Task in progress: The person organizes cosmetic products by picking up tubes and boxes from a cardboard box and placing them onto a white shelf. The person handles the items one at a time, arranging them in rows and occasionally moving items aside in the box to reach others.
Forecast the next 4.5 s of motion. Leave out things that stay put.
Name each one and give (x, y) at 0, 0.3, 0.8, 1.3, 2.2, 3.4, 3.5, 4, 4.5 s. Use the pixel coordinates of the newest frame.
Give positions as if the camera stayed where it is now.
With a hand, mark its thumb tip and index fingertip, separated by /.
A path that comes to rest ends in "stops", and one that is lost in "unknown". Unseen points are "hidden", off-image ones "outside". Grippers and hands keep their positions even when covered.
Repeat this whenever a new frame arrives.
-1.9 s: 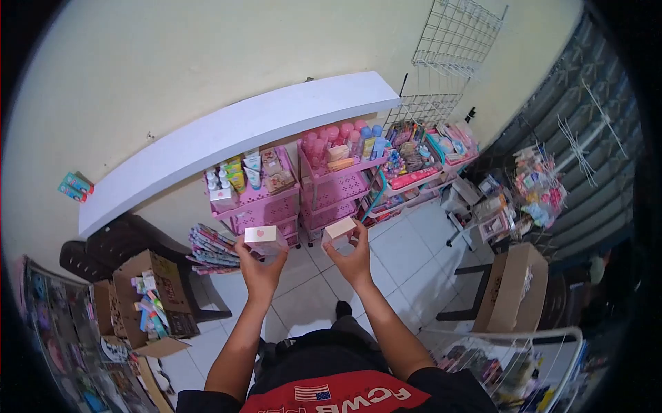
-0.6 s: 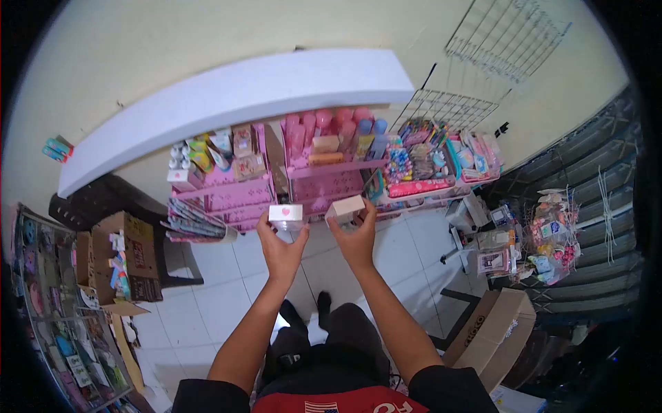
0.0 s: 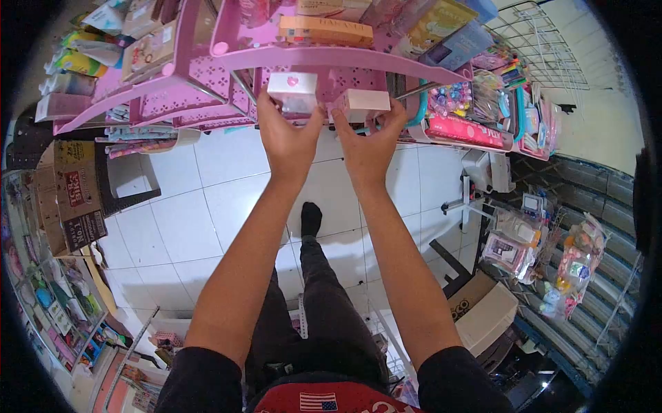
white box with pink logo: (293, 91) (284, 79) (276, 76) hidden hidden hidden hidden hidden hidden
pale peach cosmetic box: (366, 105) (363, 86) (351, 82) (335, 82) (282, 90) hidden hidden hidden hidden
left hand: (321, 109)/(276, 84) (306, 71)/(278, 60) (289, 71)/(268, 61) (289, 91)/(267, 73) (215, 216)/(210, 204) (81, 340)/(68, 323) (75, 347)/(63, 331) (52, 339)/(45, 330) (33, 300)/(30, 292)
right hand: (335, 113)/(384, 98) (334, 95)/(382, 79) (325, 92)/(372, 70) (307, 91)/(358, 68) (261, 92)/(299, 66) (103, 284)/(99, 269) (73, 302)/(65, 286) (25, 283)/(22, 273) (19, 252)/(17, 244)

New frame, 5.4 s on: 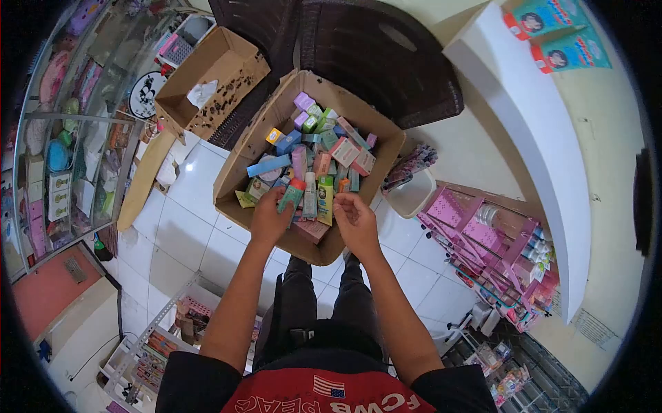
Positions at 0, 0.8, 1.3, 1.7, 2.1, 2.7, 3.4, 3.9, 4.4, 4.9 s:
teal tube with red cap: (292, 195) (269, 193) (266, 195) (264, 199) (268, 191) (343, 223) (606, 117) (611, 124) (617, 124) (613, 111)
yellow tube with green cap: (325, 200) (325, 186) (326, 192) (334, 185) (345, 204) (409, 244) (607, 203) (601, 205) (605, 145) (604, 129)
left hand: (292, 202)/(283, 187) (264, 211)/(258, 190) (260, 210)/(257, 195) (264, 208)/(257, 194) (270, 193)/(269, 184) (344, 217)/(336, 188) (596, 96)/(593, 72) (602, 106)/(606, 94) (610, 92)/(614, 94) (604, 82)/(606, 86)
right hand: (335, 206)/(336, 198) (323, 203)/(327, 196) (320, 209)/(338, 189) (333, 200)/(343, 190) (350, 207)/(355, 197) (423, 249)/(424, 234) (620, 216)/(618, 196) (614, 211)/(612, 195) (618, 147)/(615, 134) (616, 130)/(615, 118)

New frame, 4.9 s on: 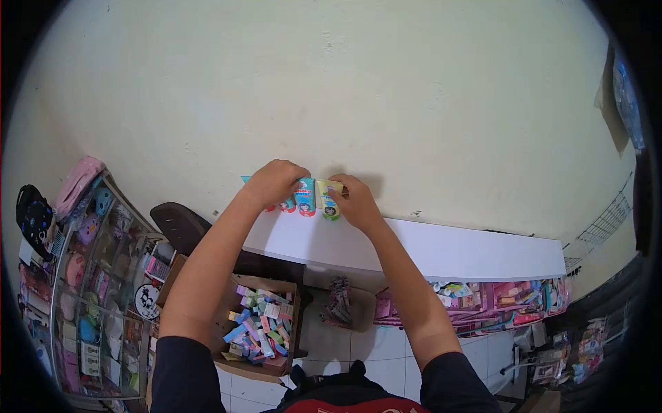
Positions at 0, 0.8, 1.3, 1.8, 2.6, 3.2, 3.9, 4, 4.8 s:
teal tube with red cap: (305, 196) (271, 213) (255, 207) (249, 214) (249, 213) (249, 214) (257, 204) stops
yellow tube with green cap: (329, 199) (317, 208) (290, 211) (279, 214) (283, 213) (287, 210) (308, 198) stops
left hand: (296, 187)/(305, 181) (263, 202)/(268, 193) (247, 198)/(253, 190) (242, 203)/(247, 190) (246, 203)/(251, 189) (264, 222)/(248, 204) (273, 219)/(261, 209) (273, 218)/(260, 207) (237, 279)/(214, 261)
right hand: (331, 191)/(331, 182) (318, 201)/(318, 190) (291, 205)/(290, 192) (282, 207)/(281, 194) (285, 207)/(283, 193) (287, 218)/(297, 206) (308, 208)/(316, 194) (308, 209)/(315, 195) (325, 243)/(331, 230)

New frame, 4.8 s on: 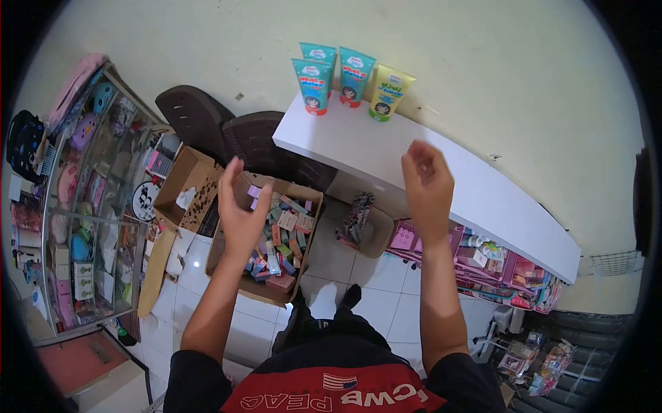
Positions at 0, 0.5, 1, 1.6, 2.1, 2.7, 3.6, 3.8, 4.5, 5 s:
small pink box with face picture: (289, 220) (289, 220) (289, 220) (290, 220) (279, 219) (333, 268) (353, 273) stops
small pink box with face picture: (305, 223) (305, 223) (305, 223) hidden hidden (346, 250) (373, 309) (373, 301) (355, 282) (356, 278)
left hand: (266, 187)/(236, 159) (255, 266)/(254, 258) (239, 275)/(240, 270) (274, 233)/(271, 221) (275, 226)/(268, 216) (312, 262)/(309, 257) (335, 295)/(337, 290) (341, 292)/(343, 286) (337, 280)/(338, 268) (337, 279)/(341, 264)
right hand: (404, 159)/(413, 144) (276, 271)/(280, 263) (271, 265)/(279, 255) (294, 230)/(295, 213) (295, 228)/(295, 209) (343, 260)/(356, 235) (369, 313)/(379, 302) (371, 308)/(378, 295) (356, 287)/(357, 277) (355, 283)/(358, 274)

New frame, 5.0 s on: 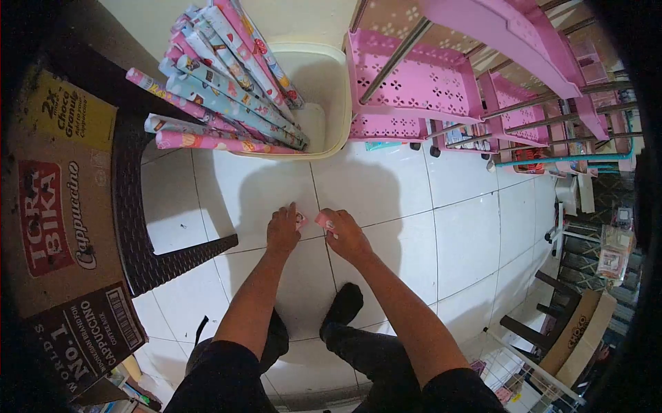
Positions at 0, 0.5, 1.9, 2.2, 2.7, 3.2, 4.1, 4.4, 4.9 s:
small pink box with face picture: (300, 221) (285, 300) hidden hidden hidden hidden hidden hidden hidden
small pink box with face picture: (325, 221) (346, 269) hidden hidden hidden hidden hidden hidden hidden
left hand: (298, 236)/(291, 204) (301, 275)/(275, 225) unknown
right hand: (330, 234)/(324, 211) (346, 285)/(353, 245) unknown

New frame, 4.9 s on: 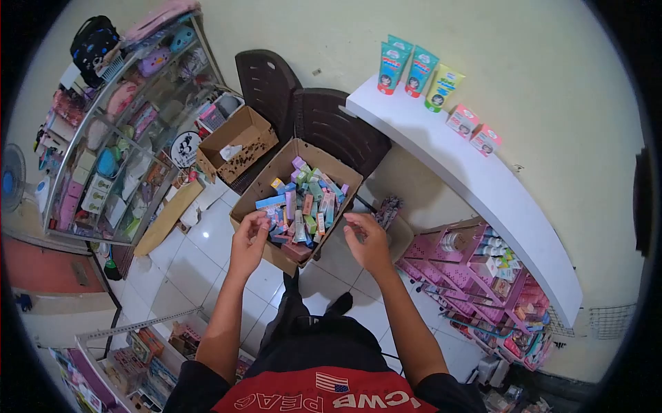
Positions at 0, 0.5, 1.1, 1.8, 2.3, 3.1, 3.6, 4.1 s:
gray-green tube with white cap: (300, 227) (300, 227) (298, 221) (312, 205) (309, 220) (304, 228) (304, 228) hidden
slim pink and blue box: (330, 210) (330, 210) (330, 210) (330, 210) (330, 210) (330, 210) (331, 199) (328, 194)
left hand: (266, 225)/(265, 214) (279, 203)/(282, 198) (285, 215)/(288, 211) (302, 236)/(306, 229) (293, 235)/(300, 227) (286, 205)/(286, 198) (294, 200)/(294, 194) (314, 201)/(316, 187)
right hand: (347, 228)/(347, 215) (319, 216)/(320, 210) (295, 232)/(303, 218) (310, 217)/(318, 207) (305, 232)/(313, 218) (308, 213)/(313, 210) (321, 202)/(332, 196) (317, 190)/(334, 189)

